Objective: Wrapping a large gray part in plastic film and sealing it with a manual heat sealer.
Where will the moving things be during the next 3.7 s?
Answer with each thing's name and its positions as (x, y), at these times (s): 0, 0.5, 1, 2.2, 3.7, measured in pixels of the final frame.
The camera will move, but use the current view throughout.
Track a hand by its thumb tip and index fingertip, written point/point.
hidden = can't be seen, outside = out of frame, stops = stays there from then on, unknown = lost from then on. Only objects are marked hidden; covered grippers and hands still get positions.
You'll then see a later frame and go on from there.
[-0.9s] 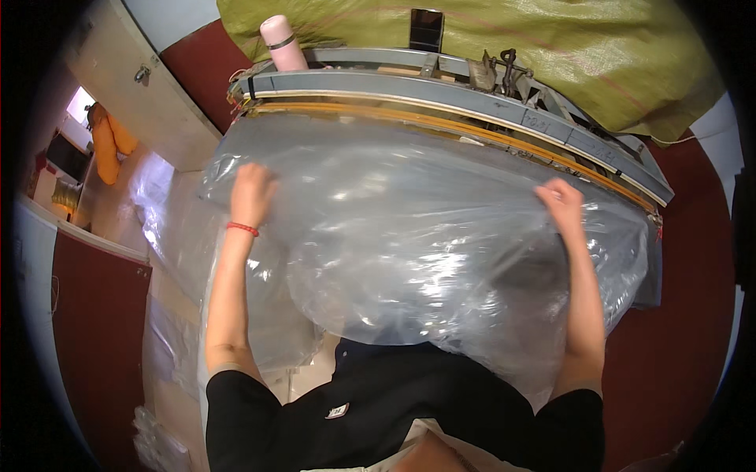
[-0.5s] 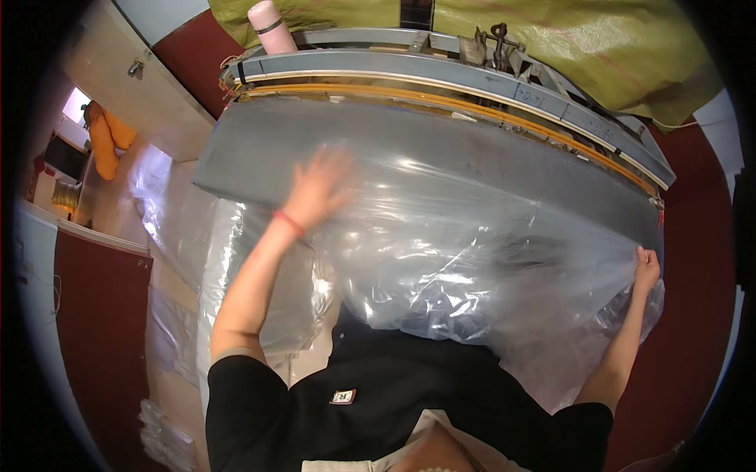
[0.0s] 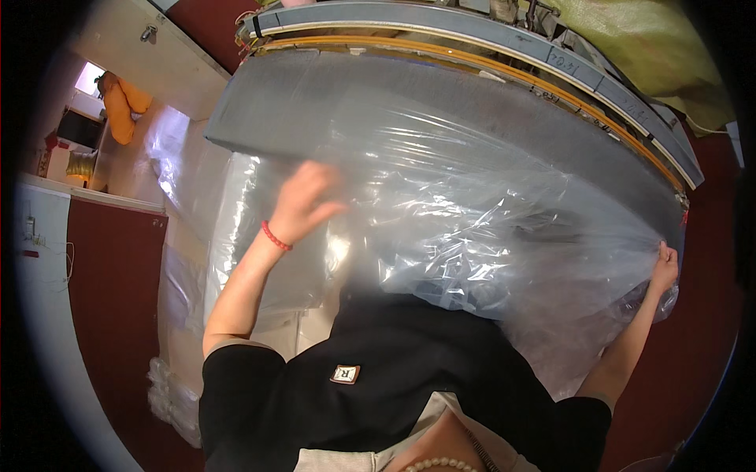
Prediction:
left hand: (342, 203)/(341, 183) (329, 129)/(329, 133) (362, 195)/(369, 154) (357, 98)/(356, 98) (346, 102)/(338, 94)

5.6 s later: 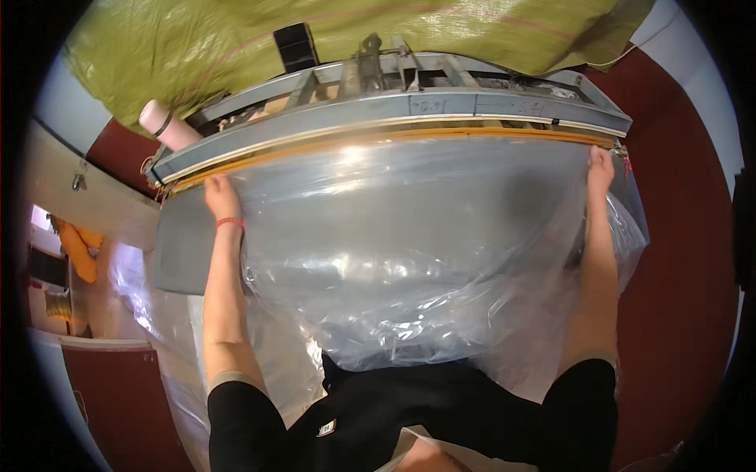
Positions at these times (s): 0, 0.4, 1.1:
left hand: (223, 171)/(228, 177) (218, 167)/(218, 173) (199, 222)/(197, 219)
right hand: (593, 148)/(592, 152) (588, 137)/(590, 141) (649, 266)/(651, 264)

